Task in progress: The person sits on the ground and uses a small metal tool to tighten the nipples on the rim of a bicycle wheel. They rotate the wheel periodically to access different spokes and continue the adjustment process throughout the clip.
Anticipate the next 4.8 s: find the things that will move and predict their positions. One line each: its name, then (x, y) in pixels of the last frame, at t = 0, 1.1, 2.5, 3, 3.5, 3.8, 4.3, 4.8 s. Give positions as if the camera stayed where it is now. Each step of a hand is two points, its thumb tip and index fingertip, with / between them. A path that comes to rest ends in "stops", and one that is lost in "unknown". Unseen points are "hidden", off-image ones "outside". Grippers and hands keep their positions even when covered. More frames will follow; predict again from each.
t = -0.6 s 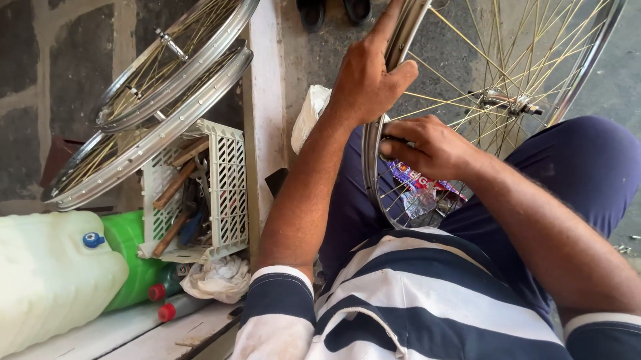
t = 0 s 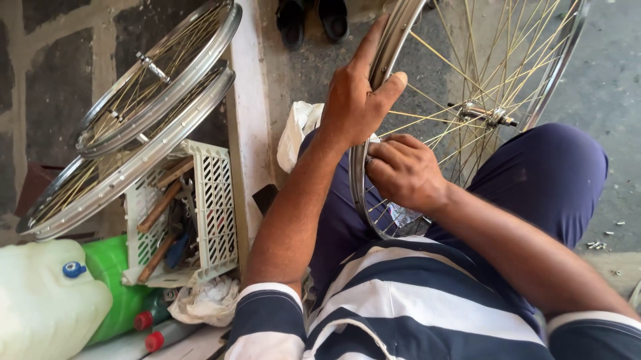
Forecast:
small metal spoke wrench: (372, 152) (371, 166) (376, 163) (379, 154) (384, 143) (379, 140) (369, 140) (372, 145)
left hand: (401, 74)/(377, 12) (404, 66)/(392, 70) (373, 84)/(374, 48) (374, 164)/(351, 119) (372, 90)/(350, 29) (383, 90)/(361, 31) stops
right hand: (369, 174)/(372, 168) (374, 174)/(378, 162) (381, 169)/(377, 158) (395, 169)/(389, 153) (383, 159)/(385, 143) (375, 160)/(381, 145) (364, 157)/(368, 133) (374, 154)/(367, 138)

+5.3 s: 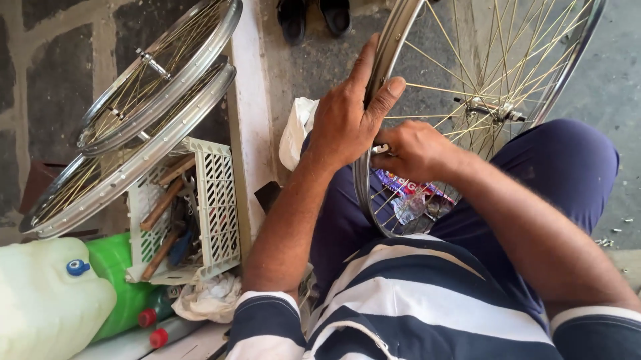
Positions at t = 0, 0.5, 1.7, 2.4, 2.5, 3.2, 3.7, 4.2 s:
bicycle wheel with chrome rim and gold spokes: (486, 108) (496, 104) (489, 103) (486, 105) (488, 108) (473, 108) (469, 111) (477, 105)
small metal spoke wrench: (380, 149) (377, 145) (407, 131) (379, 167) (373, 167) (377, 169) stops
left hand: (399, 86)/(370, 31) (396, 83)/(370, 31) (389, 168)/(353, 128) (396, 74)/(369, 15) (396, 77)/(373, 28) (398, 75)/(382, 86) (398, 68)/(392, 56) (399, 62)/(375, 17)
right hand: (375, 161)/(379, 145) (376, 160)/(373, 138) (408, 145)/(413, 130) (384, 180)/(383, 166) (375, 174)/(374, 164) (382, 191)/(382, 173) (372, 178)/(376, 168) (379, 183)/(384, 171)

